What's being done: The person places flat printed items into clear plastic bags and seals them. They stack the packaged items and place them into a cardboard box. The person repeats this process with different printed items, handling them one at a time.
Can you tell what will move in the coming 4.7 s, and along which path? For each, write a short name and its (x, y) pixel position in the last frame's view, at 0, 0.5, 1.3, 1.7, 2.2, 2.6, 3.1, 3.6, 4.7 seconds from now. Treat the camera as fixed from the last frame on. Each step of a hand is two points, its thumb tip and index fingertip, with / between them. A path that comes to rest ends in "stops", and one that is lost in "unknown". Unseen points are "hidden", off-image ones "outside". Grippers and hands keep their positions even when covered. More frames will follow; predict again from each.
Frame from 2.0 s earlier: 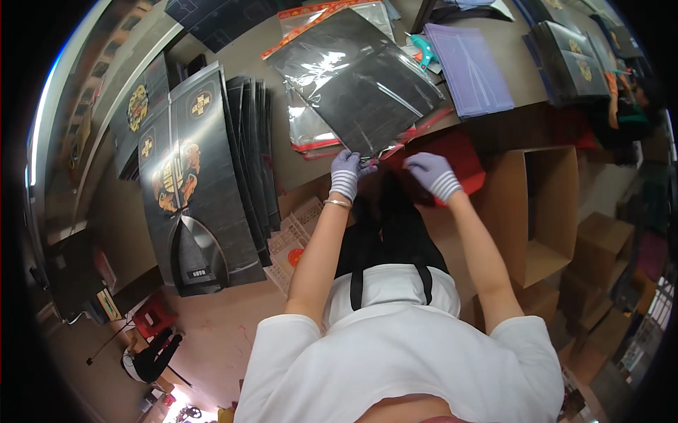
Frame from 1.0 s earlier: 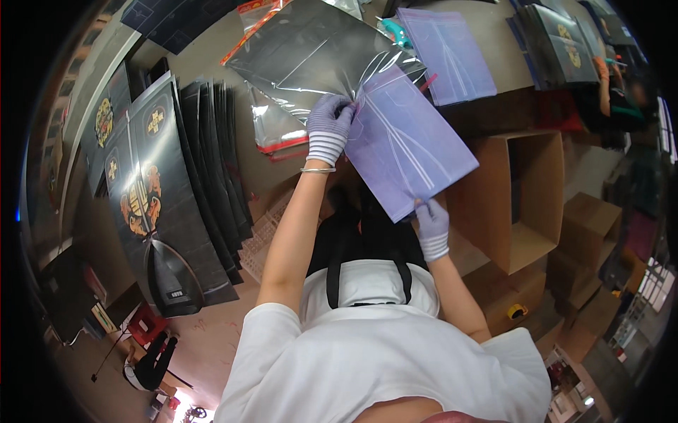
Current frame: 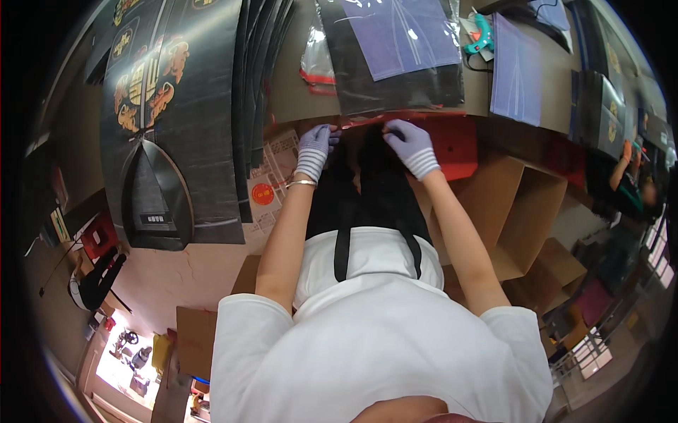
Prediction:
clear plastic bag with black paper shirt: (394, 44) (395, 49) (384, 52) (382, 41) (382, 30) (521, 126) (461, 149) (477, 192) (477, 192)
purple paper trousers: (403, 30) (406, 37) (394, 39) (394, 38) (392, 23) (522, 123) hidden hidden hidden
black paper shirt with gold emblem: (159, 90) (159, 90) (159, 90) (159, 90) (159, 90) (159, 90) (159, 90) (159, 90) (580, 113)
clear plastic bag with orange header: (316, 58) (316, 58) (316, 58) (316, 58) (316, 58) (316, 58) (316, 58) (316, 58) (374, 16)
left hand: (328, 125)/(336, 128) (332, 115)/(337, 119) (325, 121)/(335, 130) (304, 104)/(334, 96) (288, 95)/(311, 82) (288, 97)/(311, 85) (367, 192)/(380, 175) (236, 209)/(204, 180) (318, 70)/(305, 59)
right hand: (390, 133)/(389, 126) (353, 137)/(357, 129) (542, 199)/(542, 199) (391, 142)/(382, 139) (443, 34)/(445, 37) (569, 198)/(569, 187) (449, 170)/(451, 158) (350, 86)/(336, 93) (569, 182)/(576, 170)

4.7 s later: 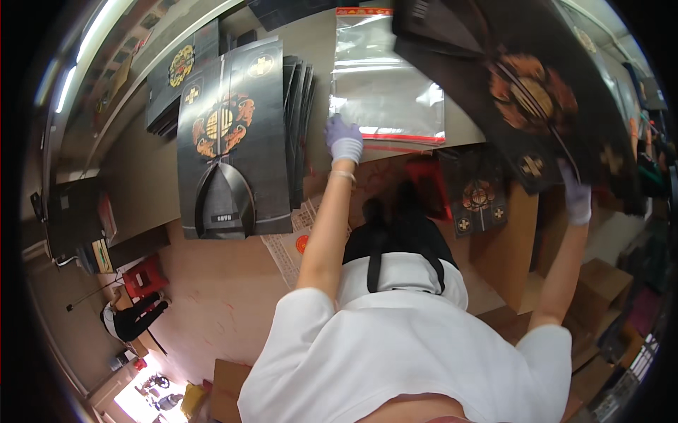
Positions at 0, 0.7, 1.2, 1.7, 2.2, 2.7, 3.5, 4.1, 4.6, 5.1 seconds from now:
black paper shirt with gold emblem: (524, 93) (535, 191) (479, 200) (493, 222) (460, 196) (458, 192) (436, 177) (428, 168) (432, 160) (427, 158)
clear plastic bag with orange header: (387, 79) (404, 79) (396, 74) (406, 69) (406, 70) (405, 77) (406, 85) (408, 82) (412, 87) (413, 93)
left hand: (349, 125)/(339, 117) (404, 134)/(406, 130) (407, 116)/(404, 118) (391, 85)/(385, 82) (383, 115)/(383, 108) (366, 120)/(363, 113) (374, 129)/(373, 127) (373, 126)/(370, 126) (378, 147)/(374, 148) (376, 159)/(375, 154)
right hand: (563, 167)/(564, 153) (531, 257)/(539, 250) (482, 263)/(490, 255) (514, 287)/(519, 270) (478, 252)/(480, 241) (473, 256)/(475, 245) (457, 244)/(455, 252) (474, 121)/(474, 122) (477, 130)/(477, 129) (477, 139)/(477, 134)

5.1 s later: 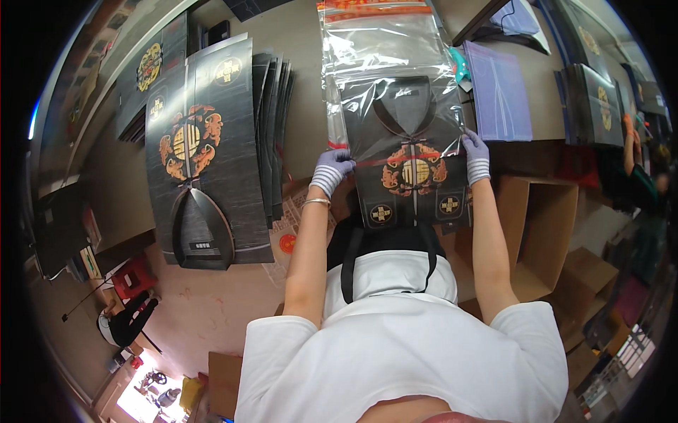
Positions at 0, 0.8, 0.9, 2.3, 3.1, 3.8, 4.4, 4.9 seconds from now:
black paper shirt with gold emblem: (409, 157) (409, 148) (426, 135) (385, 77) (358, 90) (366, 98) (366, 103) (366, 106)
clear plastic bag with orange header: (392, 87) (401, 139) (421, 129) (385, 77) (358, 90) (366, 98) (366, 103) (366, 106)
purple paper trousers: (499, 93) (499, 93) (499, 93) (454, 190) (399, 182) (378, 92) (378, 97) (377, 100)
left hand: (353, 162)/(352, 156) (374, 246)/(380, 242) (390, 250)/(397, 244) (416, 124)/(411, 121) (386, 142)/(383, 136) (337, 165)/(336, 164) (321, 183)/(335, 185) (328, 177)/(335, 181)
right hand: (462, 136)/(463, 129) (456, 207)/(445, 203) (484, 173)/(483, 163) (456, 245)/(452, 251) (412, 224)/(419, 230) (407, 182)/(406, 183) (352, 186)/(346, 175) (340, 188)/(339, 179)

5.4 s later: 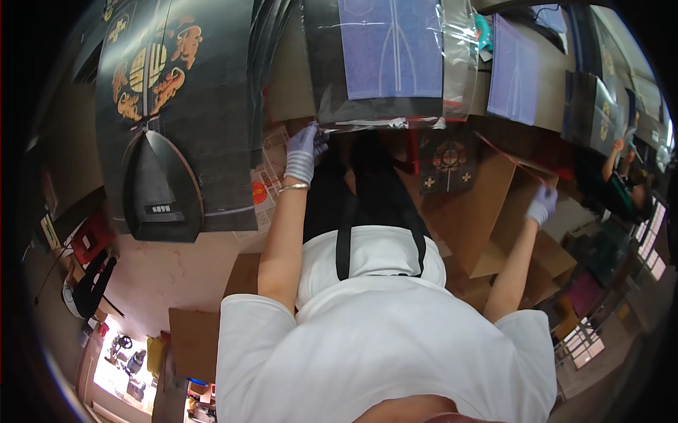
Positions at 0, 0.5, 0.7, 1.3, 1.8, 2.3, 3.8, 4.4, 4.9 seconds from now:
black paper shirt with gold emblem: (376, 51) (381, 36) (375, 36) (502, 106) (438, 161) (471, 175) stops
clear plastic bag with orange header: (376, 51) (381, 36) (375, 36) (503, 101) (438, 161) (471, 175) stops
purple paper trousers: (392, 44) (392, 42) (388, 41) (507, 123) (441, 157) (495, 175) stops
black paper shirt with gold emblem: (164, 76) (164, 76) (164, 76) (164, 76) (164, 76) (225, 114) (456, 166) (448, 223) (458, 191)
clear plastic bag with orange header: (459, 58) (459, 58) (459, 58) (459, 58) (459, 58) (459, 58) (426, 36) (459, 48) (446, 43)
left hand: (314, 124)/(321, 130) (299, 101)/(328, 95) (277, 101)/(305, 87) (277, 98)/(302, 85) (321, 161)/(331, 133) (262, 281)/(254, 246) (380, 33)/(376, 46) (394, 63)/(390, 57) (382, 95)/(378, 81)
right hand: (544, 185)/(544, 186) (382, 124)/(373, 121) (448, 105)/(442, 109) (574, 161)/(570, 144) (420, 158)/(420, 156) (448, 39)/(372, 60) (460, 233)/(467, 222) (481, 278)/(483, 255) (466, 248)/(472, 234)

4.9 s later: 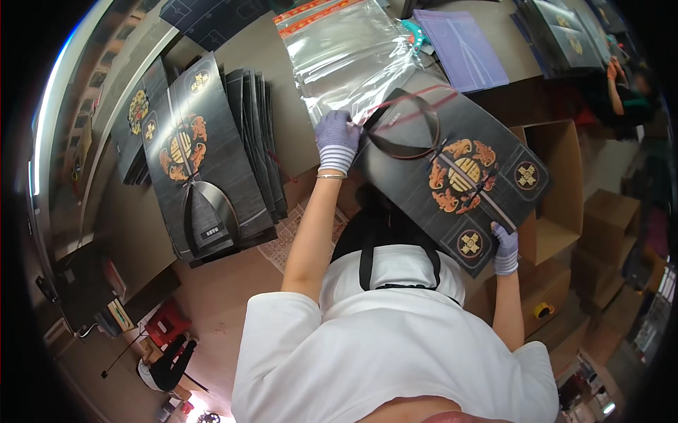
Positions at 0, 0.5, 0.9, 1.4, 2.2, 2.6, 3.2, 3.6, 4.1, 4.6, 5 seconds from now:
black paper shirt with gold emblem: (458, 174) (461, 166) (467, 162) (459, 156) (406, 164) (398, 156) (373, 155) (377, 156) (377, 153) (380, 129) (373, 55)
clear plastic bag with orange header: (355, 66) (353, 64) (353, 68) (368, 72) (362, 71) (370, 103) (343, 109) (344, 110) (349, 109) (370, 122) (367, 50)
left hand: (359, 128)/(350, 119) (347, 118)/(340, 112) (358, 126)/(353, 125) (370, 132)/(367, 133) (345, 120)/(338, 123) (350, 170)/(348, 172) (331, 189)/(330, 188) (334, 188)/(334, 187) (327, 177)/(326, 177) (359, 216)/(361, 214) (378, 193)/(383, 193)
right hand: (494, 224)/(497, 210) (496, 221)/(500, 206) (501, 216)/(504, 204) (475, 212)/(475, 202) (443, 92)/(446, 93) (456, 161)/(455, 161) (430, 62)/(423, 51) (421, 67)/(418, 60) (415, 110)/(418, 108) (451, 152)/(450, 147) (407, 103)/(398, 93)

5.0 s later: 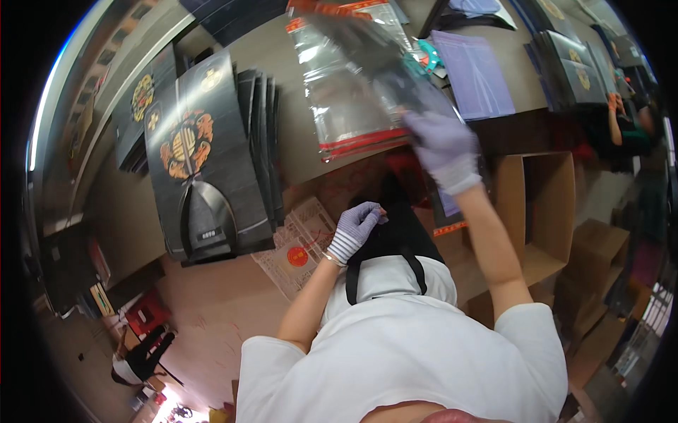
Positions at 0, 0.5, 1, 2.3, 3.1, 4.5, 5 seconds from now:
black paper shirt with gold emblem: (387, 74) (374, 80) (377, 75) (369, 98) (366, 108) (355, 95) (515, 177)
clear plastic bag with orange header: (381, 69) (374, 80) (377, 75) (369, 98) (366, 108) (355, 95) (511, 172)
purple paper trousers: (475, 74) (475, 78) (480, 89) (354, 84) (358, 91) (346, 91) (516, 184)
left hand: (376, 212)/(381, 212) (391, 157)/(387, 148) (391, 129)/(388, 124) (384, 137)/(382, 132) (349, 172)/(356, 172) (298, 157)/(313, 145) (302, 156)/(317, 146)
right hand: (416, 128)/(408, 117) (481, 104)/(478, 124) (494, 143)/(489, 146) (385, 127)/(380, 128) (363, 178)/(361, 171) (407, 78)/(411, 79) (554, 207)/(550, 195)

